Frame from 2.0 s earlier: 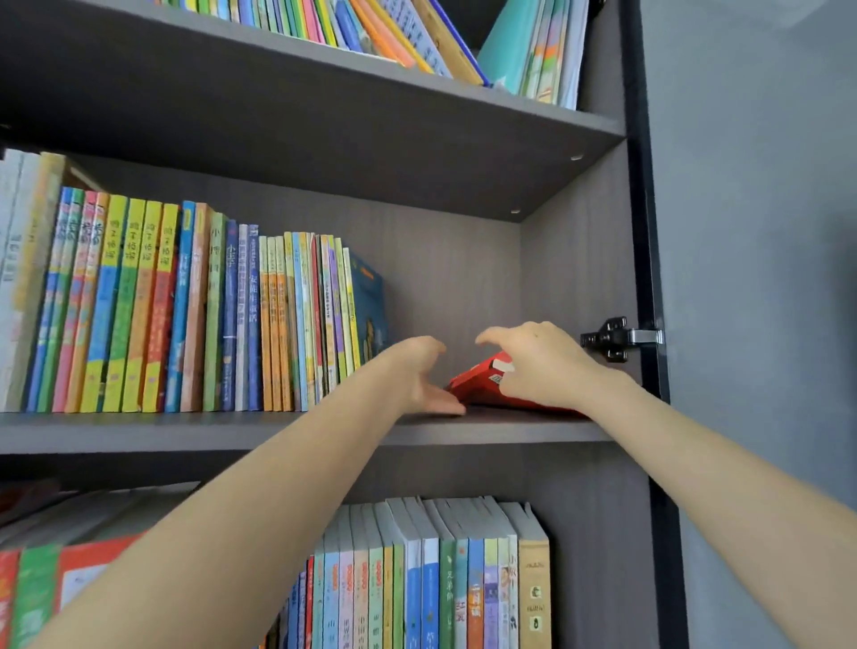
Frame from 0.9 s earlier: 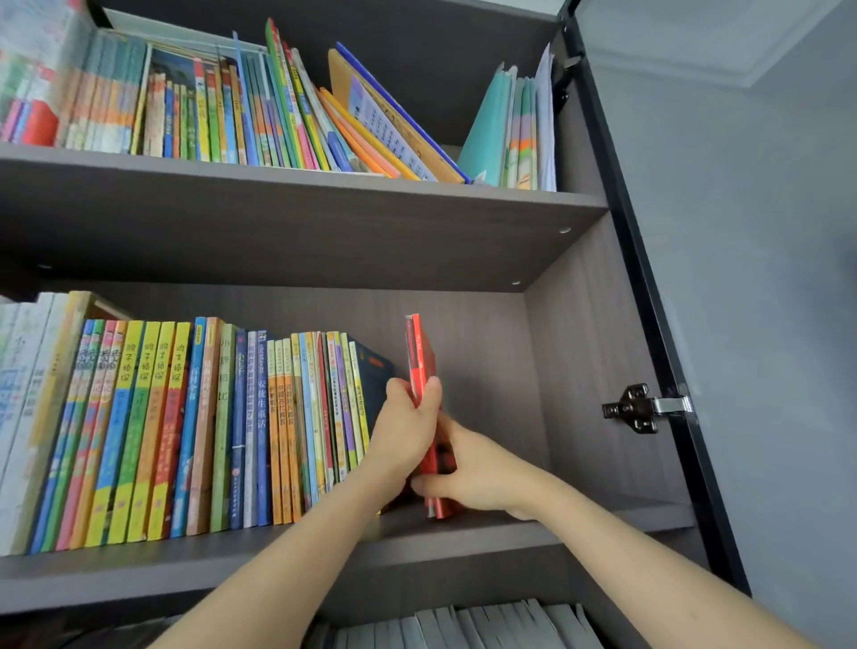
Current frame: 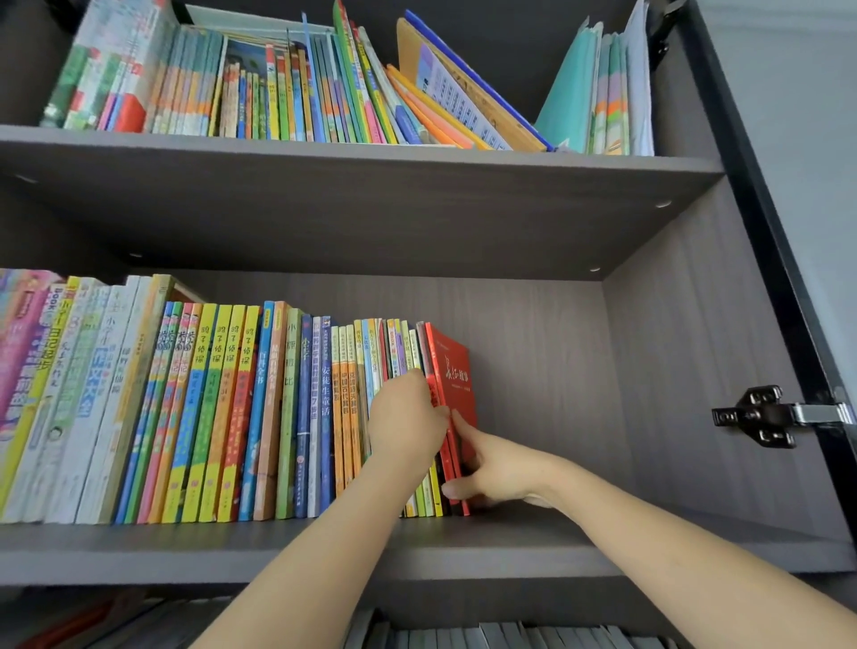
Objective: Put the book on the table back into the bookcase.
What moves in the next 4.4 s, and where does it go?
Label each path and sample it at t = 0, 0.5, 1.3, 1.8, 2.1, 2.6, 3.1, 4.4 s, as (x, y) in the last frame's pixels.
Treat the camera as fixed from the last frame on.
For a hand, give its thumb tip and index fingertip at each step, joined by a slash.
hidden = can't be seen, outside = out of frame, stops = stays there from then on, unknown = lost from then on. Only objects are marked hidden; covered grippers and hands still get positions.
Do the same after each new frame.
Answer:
left hand: (441, 396)/(426, 398) (413, 404)/(407, 415) unknown
right hand: (441, 495)/(452, 406) (459, 427)/(469, 372) unknown

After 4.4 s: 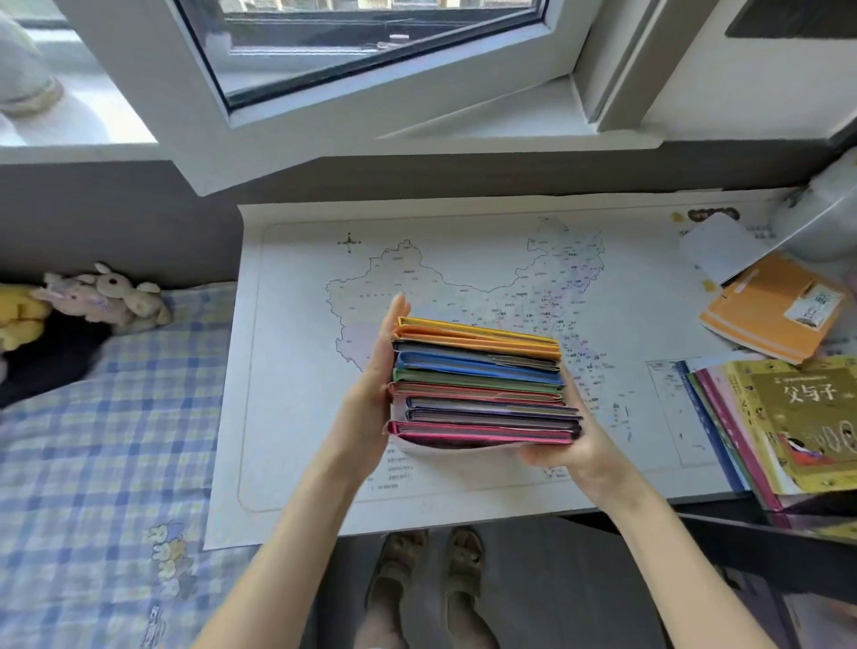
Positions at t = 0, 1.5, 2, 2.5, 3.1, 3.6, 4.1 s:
stack of books with pink cartoon cover: (479, 385) (481, 390) (478, 389) (477, 385) (533, 530) hidden hidden
left hand: (407, 343)/(413, 297) (426, 306)/(432, 328) (427, 336)/(440, 327) (439, 457)/(421, 380) (460, 579)/(494, 393) unknown
right hand: (509, 459)/(519, 365) (578, 363)/(552, 319) (504, 453)/(543, 326) (494, 451)/(509, 381) (590, 641)/(604, 480) unknown

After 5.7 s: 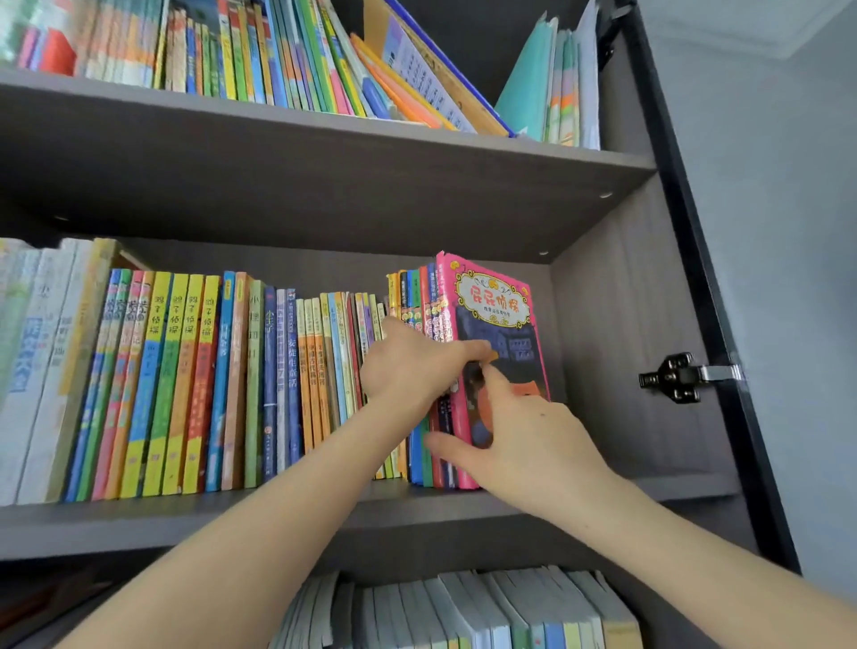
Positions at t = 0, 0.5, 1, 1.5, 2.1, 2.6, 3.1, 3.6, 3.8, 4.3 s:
stack of books with pink cartoon cover: (469, 372) (453, 374) (438, 382) (454, 383) (453, 381) (458, 384) (477, 384) (477, 384) (477, 384) hidden
left hand: (489, 337)/(408, 332) (446, 373)/(430, 329) (434, 393)/(401, 367) (469, 399)/(448, 303) (419, 283)/(398, 242) (412, 286)/(412, 286) (393, 285)/(385, 266) (303, 373)/(285, 371) outside unknown
right hand: (416, 431)/(465, 360) (475, 446)/(467, 373) (467, 452)/(458, 376) (449, 425)/(455, 375) (455, 430)/(447, 376) (438, 402)/(436, 365) (468, 348)/(495, 327) (335, 435)/(324, 459) outside unknown

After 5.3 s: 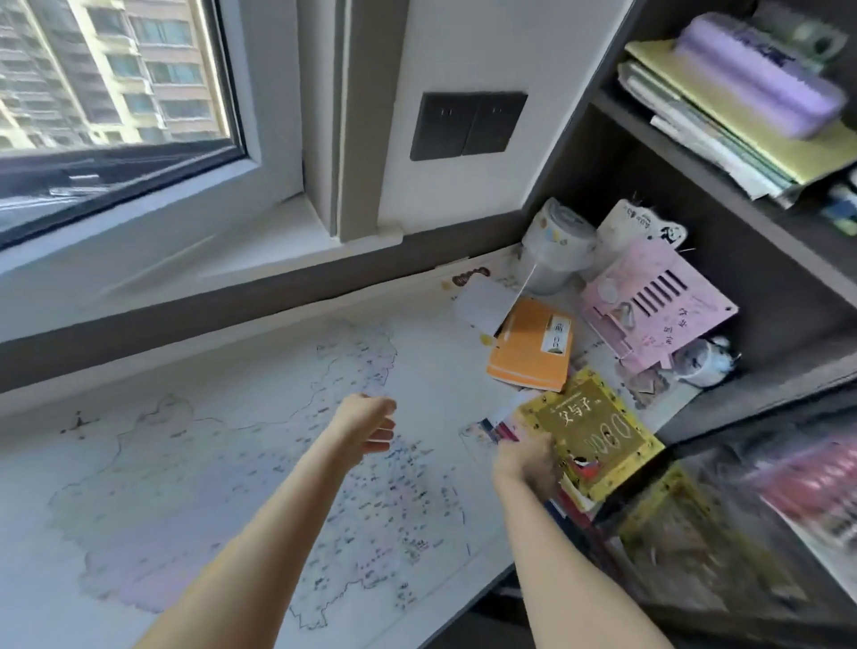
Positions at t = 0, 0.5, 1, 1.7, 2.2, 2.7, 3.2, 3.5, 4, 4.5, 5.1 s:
stack of books with yellow cover: (587, 435) (581, 435) (569, 435) (334, 483) (298, 488) (292, 497) (282, 507) (267, 486) (270, 507) (270, 513) outside
orange thread-bound books: (533, 344) (533, 344) (533, 344) (496, 367) (496, 364) (433, 446) (432, 454) stops
left hand: (390, 409)/(391, 415) (522, 416)/(506, 424) (523, 410)/(496, 420) (274, 453)/(255, 449) (262, 451)/(218, 449) (238, 475)/(193, 459) (229, 519)/(197, 469) (173, 558)/(170, 489) (187, 579)/(166, 493) (189, 580)/(177, 530) unknown
right hand: (509, 445)/(536, 444) (540, 455)/(561, 444) (546, 444)/(539, 427) (481, 372)/(477, 387) (477, 373)/(480, 369) (402, 441)/(426, 427) (297, 497)/(347, 431) (296, 513)/(313, 457) (297, 546)/(301, 494) (296, 573)/(317, 511) unknown

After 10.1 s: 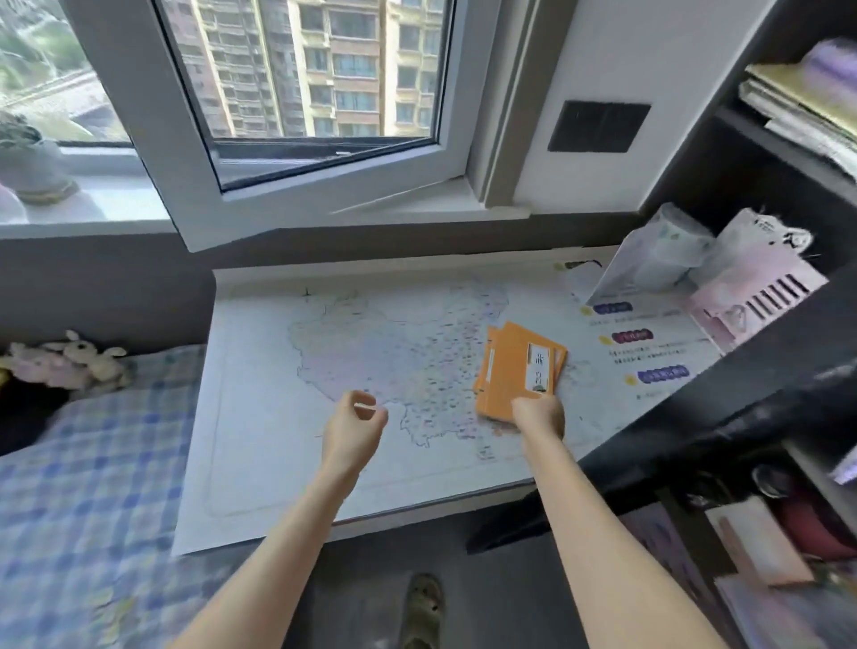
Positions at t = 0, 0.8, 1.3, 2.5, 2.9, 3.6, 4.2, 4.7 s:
orange thread-bound books: (520, 372) (512, 371) (482, 341) hidden hidden hidden hidden hidden
left hand: (383, 409)/(378, 404) (489, 369)/(487, 362) (449, 356)/(459, 335) unknown
right hand: (520, 407)/(523, 400) (520, 377)/(527, 388) (479, 367)/(496, 358) unknown

